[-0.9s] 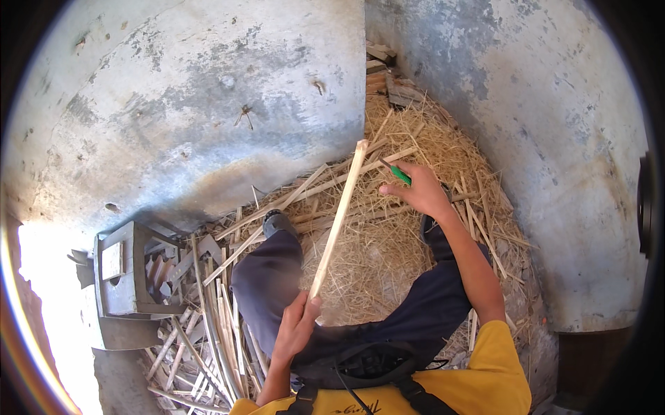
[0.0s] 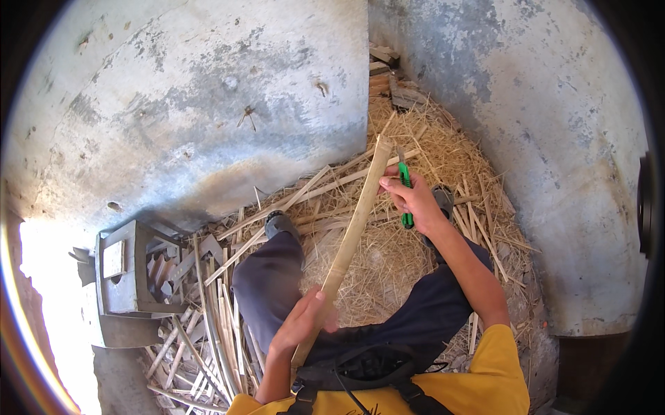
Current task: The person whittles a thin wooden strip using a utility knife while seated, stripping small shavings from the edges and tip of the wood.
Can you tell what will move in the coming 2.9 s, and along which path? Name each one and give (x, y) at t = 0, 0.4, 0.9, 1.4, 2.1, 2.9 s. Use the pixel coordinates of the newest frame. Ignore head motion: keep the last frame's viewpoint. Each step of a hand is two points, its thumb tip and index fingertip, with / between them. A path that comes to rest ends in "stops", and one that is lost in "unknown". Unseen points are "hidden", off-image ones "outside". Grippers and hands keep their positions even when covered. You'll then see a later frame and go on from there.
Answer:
thin pale wooden strip: (353, 233) (328, 217) (335, 209) (329, 209) (326, 209) (322, 236)
green utility knife: (405, 187) (384, 186) (349, 245) (345, 247) (341, 242) (353, 195)
left hand: (320, 291)/(335, 298) (309, 281)/(325, 292) (308, 278)/(317, 289) (309, 277)/(316, 289) (307, 274)/(314, 286) (307, 296)/(312, 304)
right hand: (382, 180)/(378, 177) (379, 190)/(375, 186) (342, 258)/(340, 239) (336, 259)/(335, 243) (334, 252)/(335, 236) (349, 198)/(353, 185)

